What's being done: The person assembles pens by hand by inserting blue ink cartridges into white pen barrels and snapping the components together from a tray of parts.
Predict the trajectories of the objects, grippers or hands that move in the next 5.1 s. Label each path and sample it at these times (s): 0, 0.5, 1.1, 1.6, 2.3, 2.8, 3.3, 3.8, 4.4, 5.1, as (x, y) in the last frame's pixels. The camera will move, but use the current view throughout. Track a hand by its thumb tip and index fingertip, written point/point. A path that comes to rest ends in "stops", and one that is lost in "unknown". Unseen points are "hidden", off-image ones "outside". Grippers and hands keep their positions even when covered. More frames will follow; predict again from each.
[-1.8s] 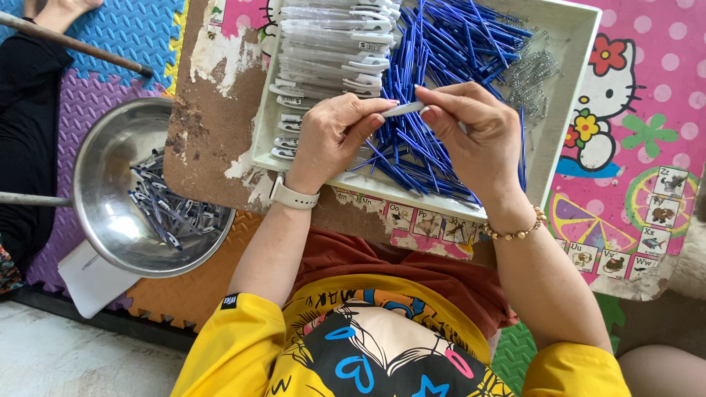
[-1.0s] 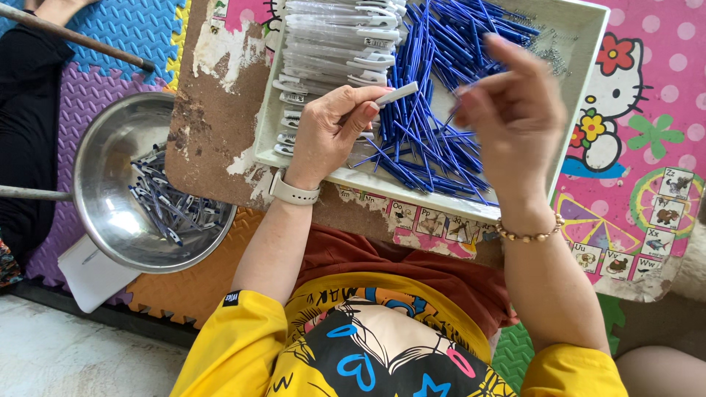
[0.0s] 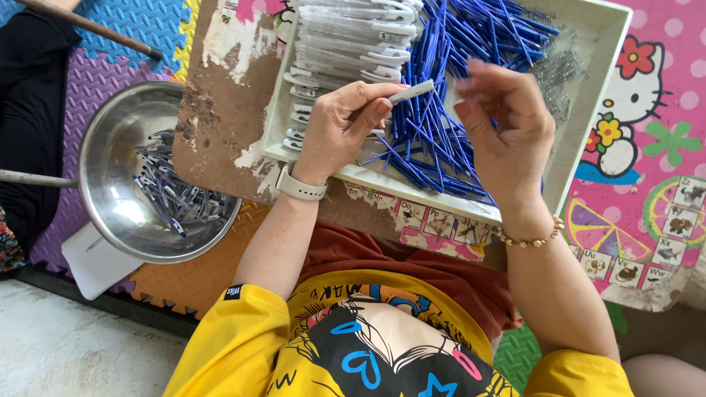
white pen barrel: (389, 100) (386, 96) (398, 111) (400, 112) (401, 111) (403, 112) (415, 106) stops
blue pen plunger tube: hidden (454, 146) (466, 100) (473, 100) (454, 100) hidden hidden hidden hidden hidden
left hand: (388, 107)/(405, 89) (388, 96)/(402, 81) (405, 115)/(414, 101) (403, 116)/(414, 105) (405, 113)/(416, 104) (409, 113)/(420, 103) (404, 116)/(415, 103) stops
right hand: (460, 97)/(475, 71) (412, 135)/(406, 127) (453, 105)/(460, 97) (489, 101)/(503, 80) (470, 94)/(471, 93) (447, 101)/(447, 98) (477, 85)/(465, 83) (475, 84)/(473, 96) (470, 81)/(475, 102) (469, 78)/(473, 100)

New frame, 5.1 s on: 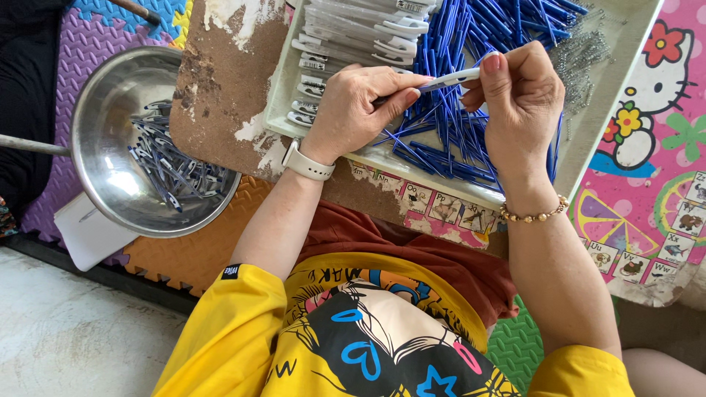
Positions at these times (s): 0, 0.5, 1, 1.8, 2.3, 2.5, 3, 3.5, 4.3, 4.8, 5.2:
white pen barrel: (430, 85) (428, 84) (429, 84) (431, 86) (429, 87) (284, 57) (105, 165) hidden hidden hidden hidden
white pen barrel: hidden hidden hidden hidden hidden (351, 122) (351, 122) (351, 122) (376, 99) (432, 108) (440, 101)
left hand: (418, 94)/(432, 81) (417, 91)/(431, 79) (418, 92)/(432, 80) (417, 93)/(431, 81) (415, 97)/(429, 84) (295, 65)/(312, 49) (112, 158)/(75, 142) (359, 119)/(356, 109) (370, 95)/(362, 89) (428, 112)/(424, 101) (427, 107)/(435, 86)
right hand: (491, 54)/(493, 79) (488, 62)/(490, 68) (488, 60)/(490, 73) (490, 55)/(495, 84) (488, 62)/(489, 74) (501, 63)/(495, 77) (412, 126)/(426, 125) (432, 116)/(450, 120) (570, 66)/(578, 68) (573, 59)/(587, 61) (563, 61)/(581, 43)

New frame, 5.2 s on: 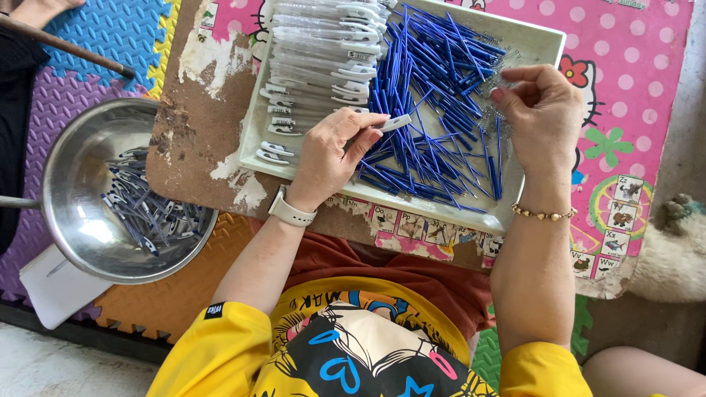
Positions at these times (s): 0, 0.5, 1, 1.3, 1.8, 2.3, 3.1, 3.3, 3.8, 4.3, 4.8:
white pen barrel: (373, 130) (363, 128) (362, 130) (367, 137) (340, 117) (349, 128) (356, 133) (356, 132) (349, 135) (349, 107) (351, 78)
blue pen plunger tube: hidden hidden hidden hidden hidden (444, 124) (434, 106) (432, 106) (445, 129) (464, 116) (506, 95)
thin blue ink refill: hidden hidden hidden hidden hidden hidden hidden hidden hidden (434, 99) (462, 97)
left hand: (380, 136)/(386, 118) (372, 133)/(384, 117) (376, 128)/(386, 119) (381, 135)/(390, 127) (347, 121)/(364, 110) (364, 132)/(380, 116) (372, 134)/(386, 123) (372, 136)/(385, 122) (368, 132)/(384, 121) (371, 124)/(382, 114) (373, 121)/(383, 111)
right hand: (491, 92)/(502, 77) (468, 101)/(468, 82) (418, 127)/(416, 115) (416, 129)/(421, 119) (472, 89)/(475, 89) (445, 131)/(451, 125) (446, 100)/(460, 91) (443, 102)/(458, 91) (431, 125)/(426, 126) (425, 113)/(428, 110) (484, 87)/(495, 84)

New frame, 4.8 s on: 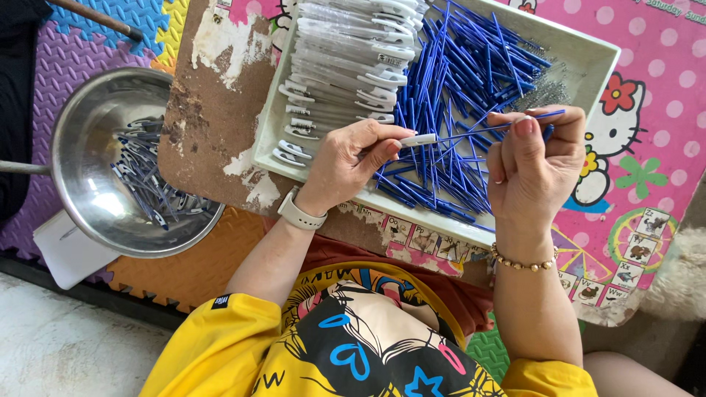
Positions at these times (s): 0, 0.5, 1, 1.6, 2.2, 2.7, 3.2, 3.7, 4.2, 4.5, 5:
white pen barrel: (394, 144) (393, 147) (390, 176) (399, 245) (395, 232) (424, 237) (426, 234) (396, 208) hidden hidden hidden
blue pen plunger tube: (548, 131) (505, 156) (484, 200) (484, 244) (456, 227) (483, 230) hidden hidden hidden hidden hidden
thin blue ink refill: (500, 126) (457, 133) hidden hidden hidden hidden hidden hidden hidden hidden hidden
pale plastic parts tray: (436, 106) (436, 106) (436, 106) (436, 106) (436, 106) (436, 106) (436, 106) (436, 106) (436, 125) (431, 133) (429, 147)
left hand: (401, 145)/(412, 133) (396, 154)/(410, 138) (391, 185)/(408, 165) (399, 252)/(416, 232) (397, 236)/(410, 222) (410, 246)/(438, 230) (404, 244)/(424, 226) (369, 216)/(395, 209) (95, 195)/(59, 183) (222, 158)/(220, 142) (252, 183)/(270, 161)
right hand: (526, 120)/(537, 116) (479, 126)/(498, 122) (488, 187)/(470, 163) (506, 255)/(514, 234) (468, 235)/(470, 211) (494, 236)/(494, 218) (478, 239)/(478, 216) (447, 233)/(465, 218) (411, 224)/(406, 216) (408, 225)/(403, 223) (408, 244)/(403, 233)

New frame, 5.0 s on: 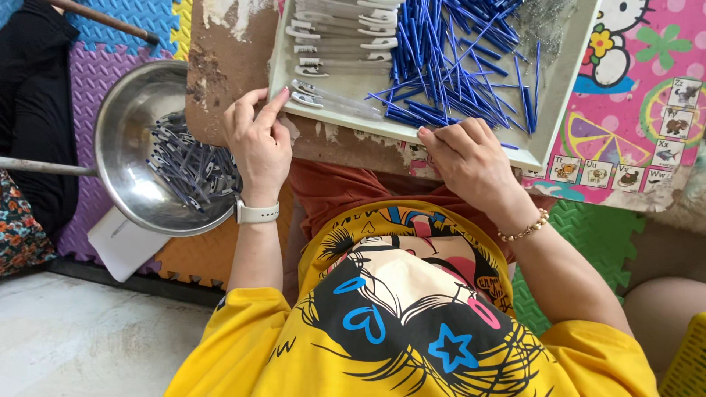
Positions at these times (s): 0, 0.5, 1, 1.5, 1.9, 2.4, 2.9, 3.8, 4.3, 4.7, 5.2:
white pen barrel: (336, 98) (336, 98) (341, 103) (345, 36) (386, 96) (386, 95) (409, 99) (413, 114) (348, 94) (385, 126) (396, 133)
left hand: (272, 121)/(286, 94) (290, 114)/(293, 105) (335, 107)/(326, 97) (341, 66)/(359, 48) (403, 100)/(405, 79) (408, 101)/(403, 89) (421, 105)/(423, 79) (432, 117)/(434, 97) (362, 104)/(365, 78) (393, 132)/(411, 102) (401, 138)/(421, 113)
right hand: (430, 144)/(423, 136) (428, 157)/(424, 146) (504, 128)/(501, 119) (522, 65)/(524, 47) (524, 47)/(527, 52) (515, 46)/(523, 48) (505, 61)/(510, 52) (455, 91)/(462, 92) (412, 106)/(404, 82) (505, 56)/(590, 3) (499, 57)/(586, 9)

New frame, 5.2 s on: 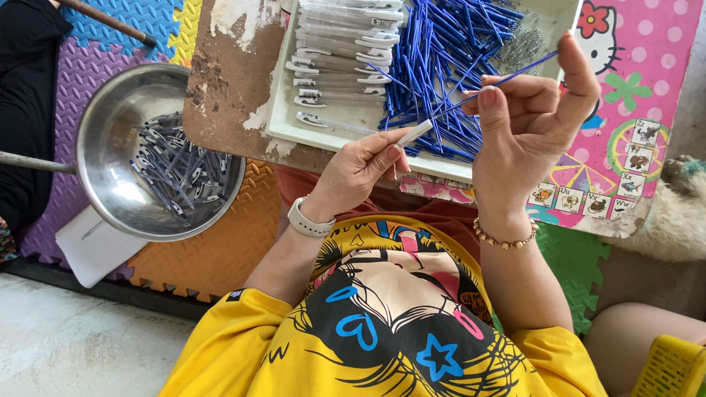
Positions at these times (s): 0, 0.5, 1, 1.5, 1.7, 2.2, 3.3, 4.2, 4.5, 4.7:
white pen barrel: (397, 143) (399, 137) (375, 125) (398, 144) (401, 146) (402, 146) (418, 144) (167, 158) hidden hidden
blue pen plunger tube: hidden hidden hidden (481, 103) (478, 106) (454, 116) hidden hidden hidden hidden
left hand: (397, 152)/(416, 130) (398, 145)/(415, 118) (377, 132)/(392, 114) (401, 147)/(418, 127) (404, 153)/(422, 130) (406, 149)/(423, 131) (410, 155)/(430, 135) (114, 137)/(90, 118) (258, 96)/(260, 88) (351, 127)/(342, 116)
right hand: (490, 84)/(567, 49) (441, 114)/(433, 106) (427, 137)/(419, 113) (482, 108)/(511, 72) (479, 106)/(500, 83) (462, 111)/(472, 97) (468, 118)/(462, 114) (486, 136)/(482, 132) (478, 139)/(474, 135) (478, 140)/(475, 136)

